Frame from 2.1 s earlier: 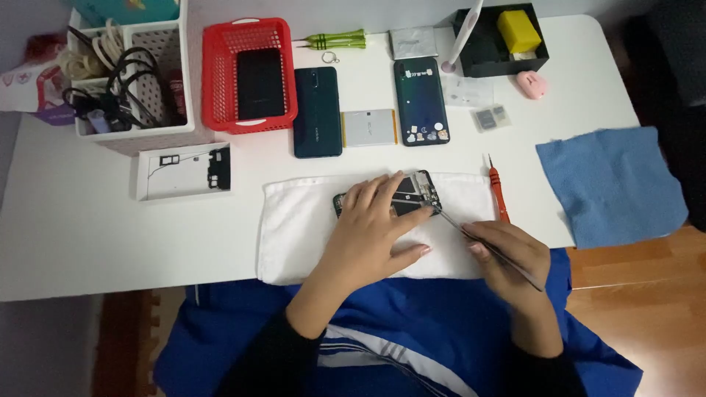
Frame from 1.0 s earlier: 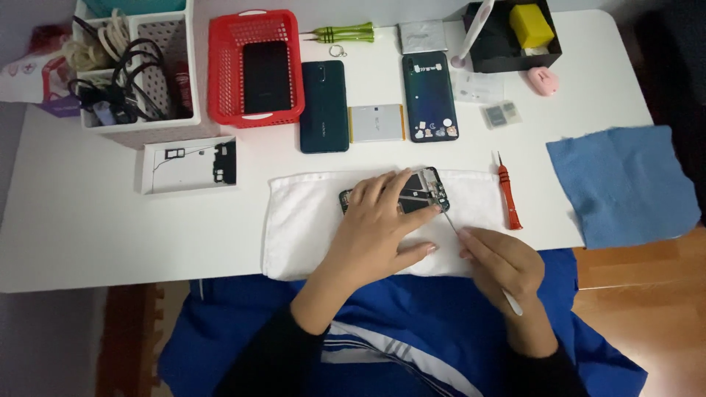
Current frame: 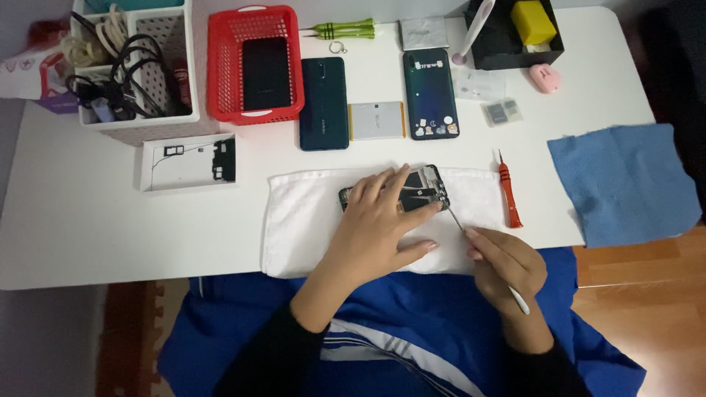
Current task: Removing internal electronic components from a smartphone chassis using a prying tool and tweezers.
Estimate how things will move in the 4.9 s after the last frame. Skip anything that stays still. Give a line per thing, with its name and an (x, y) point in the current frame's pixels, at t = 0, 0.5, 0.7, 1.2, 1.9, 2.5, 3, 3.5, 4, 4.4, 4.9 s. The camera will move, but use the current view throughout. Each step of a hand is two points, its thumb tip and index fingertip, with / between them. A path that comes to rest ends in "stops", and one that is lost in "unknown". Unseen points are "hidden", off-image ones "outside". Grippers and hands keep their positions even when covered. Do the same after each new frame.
metal tweezers: (488, 260) (501, 253) (500, 253) (496, 241) (233, 172) (483, 184) (459, 261) (455, 263) (475, 275) (489, 228) (487, 223)
open smartphone chassis: (394, 192) (395, 199) (394, 200) (408, 199) (412, 200) (407, 204) (411, 202) (411, 199) (411, 198) (408, 192) (406, 187)
black flex ribbon cable: (414, 193) (421, 182) (422, 183) (403, 176) (199, 152) (201, 158) stops
left hand: (434, 246)/(440, 205) (394, 235)/(388, 182) (373, 232)/(369, 176) (387, 226)/(371, 155) (395, 207)/(385, 165) (393, 232)/(380, 170) (396, 228)/(387, 164) (382, 233)/(364, 175) (385, 230)/(352, 177) (383, 226)/(348, 178) (377, 220)/(352, 175)
right hand: (470, 243)/(468, 235) (483, 249)/(484, 232) (483, 248)/(484, 229) (486, 242)/(477, 212) (207, 165)/(201, 157) (473, 168)/(470, 151) (450, 252)/(448, 238) (444, 255)/(443, 243) (472, 254)/(480, 227) (476, 224)/(472, 202) (472, 213)/(461, 200)

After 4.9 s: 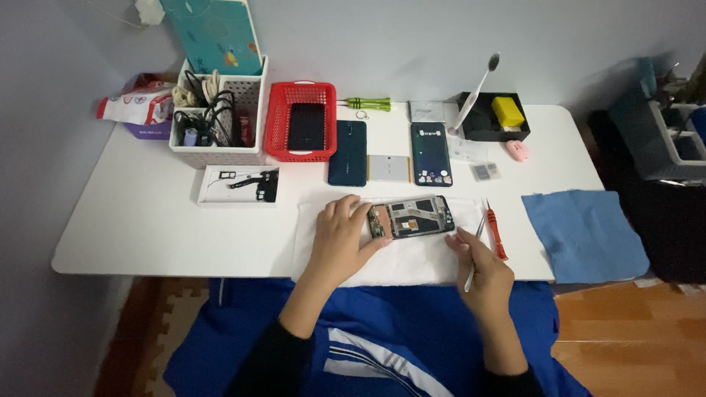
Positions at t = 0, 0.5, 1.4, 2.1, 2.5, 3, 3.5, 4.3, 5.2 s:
metal tweezers: (475, 251) (474, 259) (462, 290) (441, 290) (439, 288) (431, 294) stops
left hand: (386, 242)/(368, 205) (396, 255)/(375, 222) (398, 267)/(380, 223) (399, 266)/(381, 220) stops
right hand: (463, 242)/(454, 232) (465, 247)/(459, 227) (439, 276)/(431, 264) (421, 283)/(419, 267) (418, 283)/(416, 267) (414, 283)/(410, 274) stops

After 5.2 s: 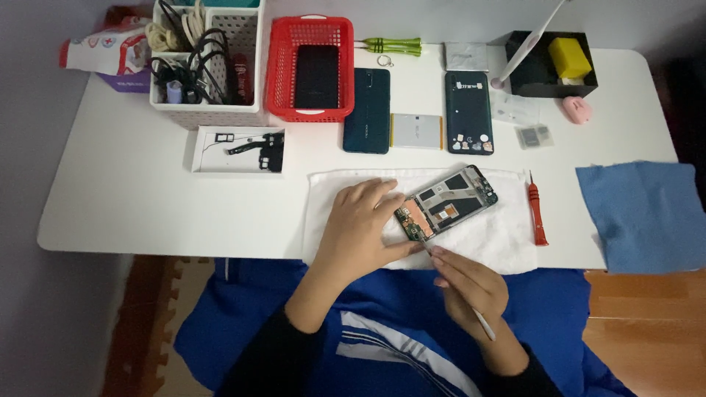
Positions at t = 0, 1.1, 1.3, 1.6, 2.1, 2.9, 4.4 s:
right hand: (436, 278)/(435, 262) (426, 273)/(423, 266) (429, 273)/(424, 268) (428, 273)/(423, 266) (435, 272)/(437, 261) (435, 273)/(437, 260) (433, 252)/(437, 238)

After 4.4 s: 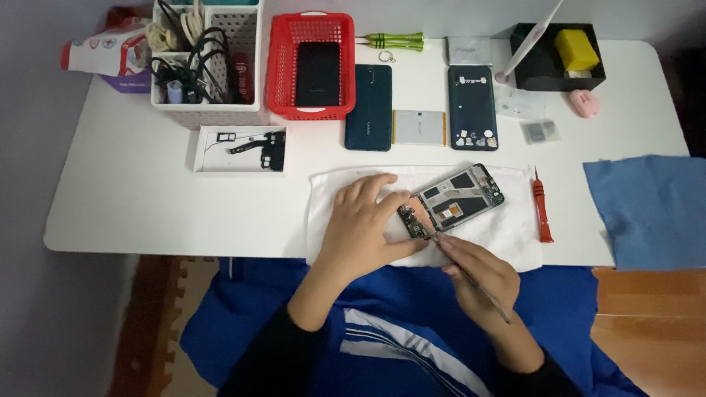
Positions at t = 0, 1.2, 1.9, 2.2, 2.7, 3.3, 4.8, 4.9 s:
metal tweezers: (468, 276) (471, 275) (304, 151) (356, 161) (500, 278) (490, 280) (484, 287) (491, 285)
left hand: (425, 248)/(408, 198) (426, 249)/(407, 198) (421, 234)/(395, 205) (425, 246)/(396, 191) (423, 248)/(406, 197) (423, 246)/(407, 197) (421, 238)/(408, 194) (422, 239)/(418, 185)
right hand: (436, 250)/(440, 235) (439, 251)/(445, 255) (275, 152)/(272, 151) (334, 162)/(327, 148) (481, 274)/(475, 261) (469, 277)/(463, 261) (475, 280)/(469, 267) (479, 271)/(472, 261)

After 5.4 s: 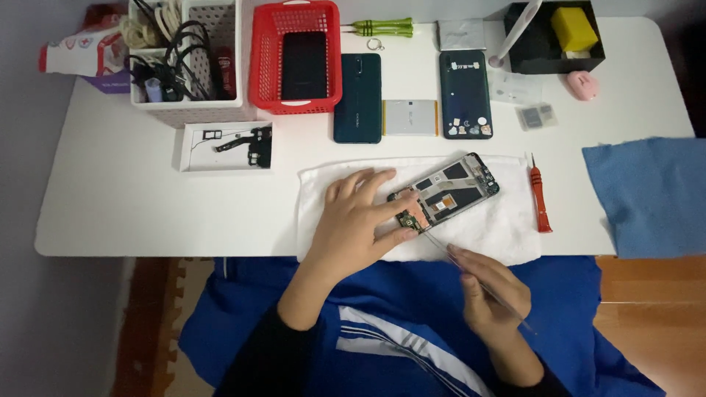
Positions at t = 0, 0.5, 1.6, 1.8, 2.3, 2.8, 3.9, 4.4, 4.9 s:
metal tweezers: (479, 281) (456, 296) (496, 276) (504, 254) (501, 247) (507, 244) (334, 123) (334, 132) (526, 318)
left hand: (411, 233)/(416, 196) (413, 233)/(417, 196) (412, 234)/(416, 197) (413, 234)/(418, 197) (413, 233)/(418, 197) (413, 234)/(414, 200) (405, 231)/(395, 188) (412, 236)/(405, 189) (417, 242)/(400, 184)
right hand: (464, 274)/(458, 258) (441, 287)/(439, 274) (482, 266)/(473, 253) (496, 236)/(483, 238) (485, 229)/(473, 229) (492, 226)/(482, 222) (312, 107)/(308, 113) (304, 121)/(304, 115) (504, 301)/(511, 282)

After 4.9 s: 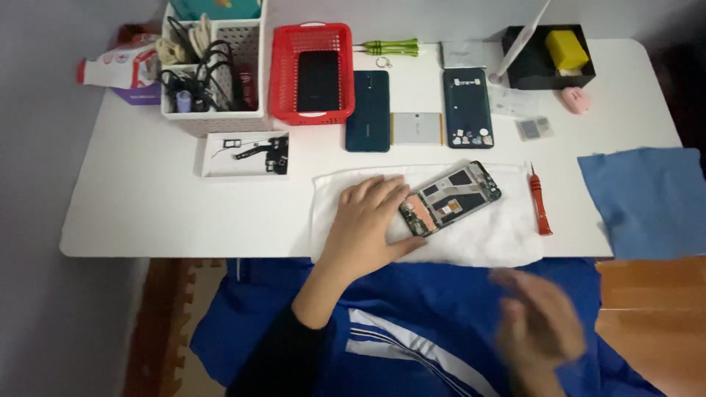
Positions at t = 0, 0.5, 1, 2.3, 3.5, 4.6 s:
metal tweezers: (529, 311) (497, 214) (492, 206) (477, 275) (488, 275) (488, 274)
left hand: (425, 243)/(407, 189) (419, 241)/(407, 190) (419, 239)/(408, 189) (417, 238)/(400, 191) (414, 224)/(407, 197) (414, 224)/(408, 201)
right hand: (509, 296)/(515, 278) (506, 214)/(479, 214) (464, 191)/(451, 203) (457, 275)/(456, 251) (475, 270)/(466, 257) (476, 268)/(463, 257)

